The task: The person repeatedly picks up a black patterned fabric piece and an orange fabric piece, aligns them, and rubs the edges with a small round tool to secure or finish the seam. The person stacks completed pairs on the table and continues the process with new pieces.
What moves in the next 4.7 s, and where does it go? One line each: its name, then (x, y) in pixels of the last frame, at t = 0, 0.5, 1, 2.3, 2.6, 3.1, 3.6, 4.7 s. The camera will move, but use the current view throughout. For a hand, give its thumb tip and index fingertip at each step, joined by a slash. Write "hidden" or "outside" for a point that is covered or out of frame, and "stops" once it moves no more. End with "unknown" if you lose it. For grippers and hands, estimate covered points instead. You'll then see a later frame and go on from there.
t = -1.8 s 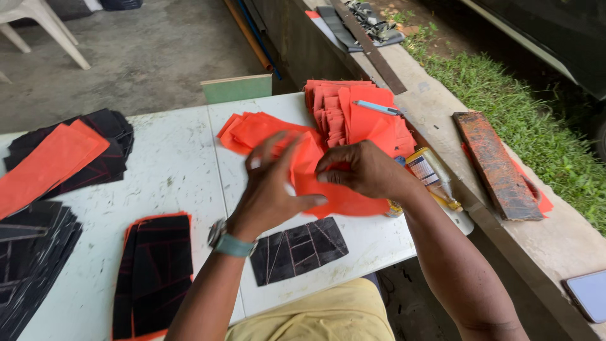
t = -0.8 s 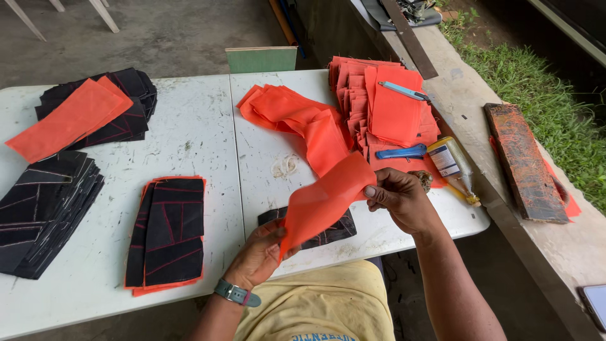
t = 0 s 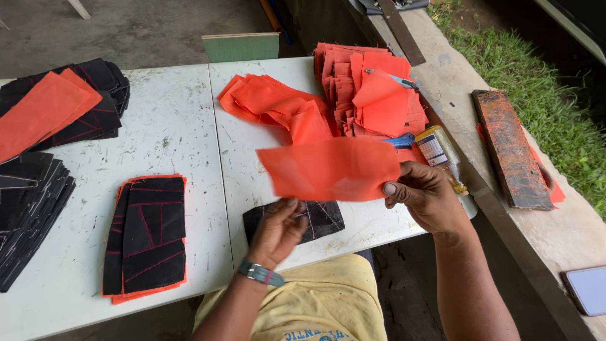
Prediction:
orange fabric piece: (329, 170) (325, 176) (301, 205) (293, 221) stops
left hand: (293, 202)/(295, 197) (269, 196)/(274, 191) (254, 227)/(250, 225) (254, 248)/(232, 229) (253, 249)/(235, 231) (252, 248)/(235, 231) (257, 254)/(232, 228) (243, 276)/(257, 244)
right hand: (390, 187)/(387, 182) (375, 193)/(373, 192) (344, 208)/(348, 202) (338, 224)/(349, 208) (339, 222)/(350, 207) (340, 226)/(349, 211) (344, 232)/(362, 201) (364, 257)/(340, 229)

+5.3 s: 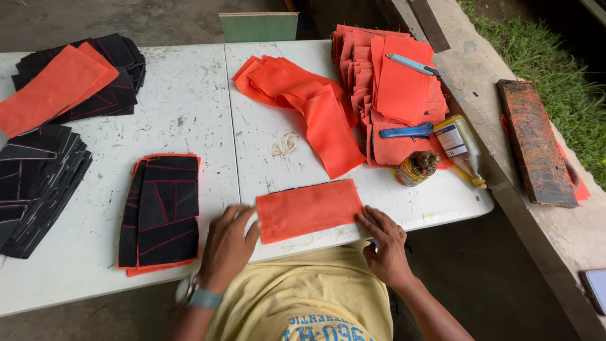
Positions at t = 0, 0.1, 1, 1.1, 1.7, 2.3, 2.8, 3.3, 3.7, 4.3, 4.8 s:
left hand: (258, 223)/(255, 207) (262, 208)/(253, 194) (296, 201)/(282, 195) (293, 202)/(282, 195) (284, 191)/(276, 176) (282, 198)/(274, 177) (283, 197)/(273, 178) (252, 197)/(248, 178) (260, 192)/(253, 178) (259, 200)/(255, 189) (259, 196)/(253, 180)
right hand: (373, 249)/(360, 215) (371, 249)/(361, 216) (322, 190)/(318, 176) (324, 193)/(321, 179) (321, 188)/(326, 173) (320, 187)/(319, 165) (290, 227)/(286, 211) (295, 226)/(278, 201) (290, 229)/(272, 203) (284, 229)/(265, 207) (290, 225)/(276, 199)

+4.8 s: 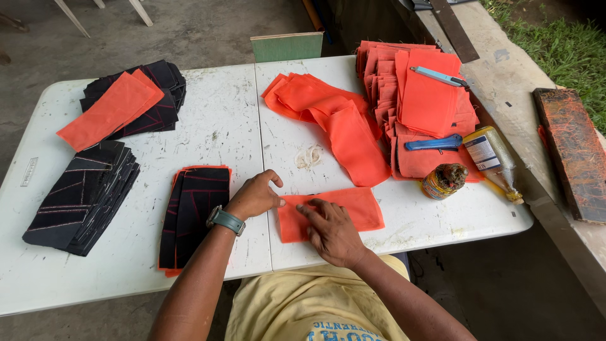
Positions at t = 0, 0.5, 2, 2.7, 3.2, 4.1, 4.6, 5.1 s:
orange fabric piece: (329, 214) (333, 217) (386, 149) (339, 195) (331, 205) (329, 202) (328, 207) (328, 208)
left hand: (283, 204)/(278, 189) (286, 207)/(275, 191) (328, 206)/(326, 179) (295, 209)/(295, 187) (292, 222)/(288, 194) (284, 209)/(275, 173) (287, 222)/(277, 185) (287, 224)/(280, 189)
right hand: (312, 233)/(299, 207) (301, 249)/(293, 218) (387, 170)/(393, 142) (385, 212)/(384, 206) (376, 219)/(384, 208) (376, 213)/(386, 204) (373, 220)/(387, 208) (374, 223)/(387, 208)

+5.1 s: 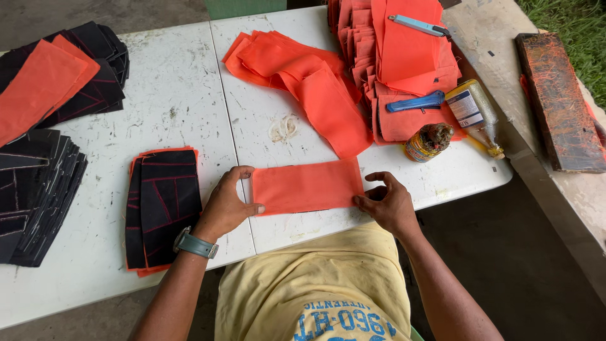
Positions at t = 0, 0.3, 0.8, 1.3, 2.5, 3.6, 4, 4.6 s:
orange fabric piece: (307, 188) (307, 187) (305, 188) (304, 187) (309, 206) (311, 206) (311, 203) (316, 194)
left hand: (263, 209)/(251, 171) (265, 209)/(255, 171) (259, 215)/(268, 189) (288, 230)/(309, 203) (276, 198)/(268, 179) (289, 190)/(281, 172) (286, 183)/(274, 168) (266, 183)/(259, 164)
right hand: (356, 199)/(369, 182) (354, 200)/(366, 177) (357, 207)/(352, 196) (349, 231)/(320, 201) (324, 196)/(315, 165) (325, 181)/(330, 167) (323, 177)/(328, 165) (301, 209)/(289, 187)

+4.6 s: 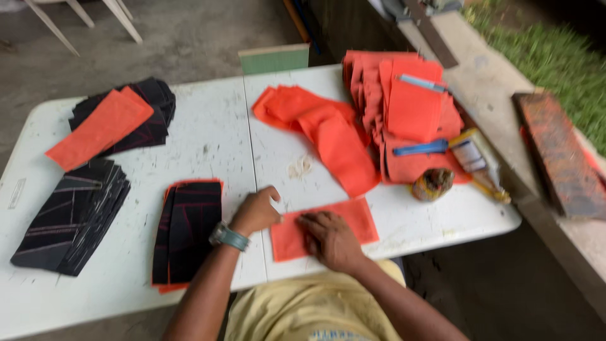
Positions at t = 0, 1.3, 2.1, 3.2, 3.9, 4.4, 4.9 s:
orange fabric piece: (323, 229) (313, 233) (311, 241) (315, 234) (348, 230) (346, 225) (346, 221)
small round glue-crusted bottle: (432, 184) (432, 184) (432, 184) (432, 184) (429, 186) (389, 206) (358, 227)
left hand: (279, 218)/(274, 201) (317, 228)/(322, 222) (348, 249)/(353, 223) (311, 245)/(302, 210) (335, 236)/(337, 207) (312, 247)/(335, 219) (310, 243)/(338, 217)
right hand: (309, 242)/(299, 221) (369, 201)/(377, 186) (367, 206)/(370, 195) (315, 238)/(314, 209) (421, 202)/(446, 171) (378, 224)/(399, 190) (346, 249)/(347, 230)

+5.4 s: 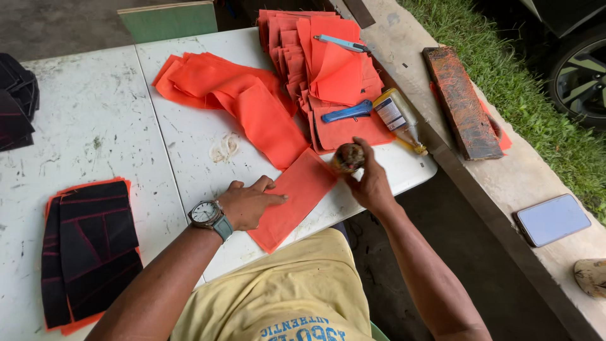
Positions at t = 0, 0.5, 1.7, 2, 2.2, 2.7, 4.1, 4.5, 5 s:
orange fabric piece: (291, 200) (291, 204) (289, 207) (287, 202) (287, 219) (269, 218) (265, 211) (240, 215) (238, 221)
small round glue-crusted bottle: (347, 160) (332, 176) (307, 217) (332, 183) (349, 168) (298, 166) (321, 223) (290, 226) (233, 153)
left hand: (246, 218)/(285, 201) (250, 224)/(286, 197) (253, 236)/(280, 199) (253, 232)/(282, 198) (241, 224)/(277, 209) (284, 227)/(283, 203) (246, 237)/(264, 216) (246, 247)/(217, 206) (238, 259)/(215, 200)
right hand: (347, 178)/(360, 141) (332, 191)/(336, 156) (306, 237)/(302, 206) (324, 203)/(328, 176) (350, 181)/(359, 145) (300, 185)/(300, 148) (329, 242)/(326, 197) (292, 246)/(299, 199) (233, 173)/(235, 136)

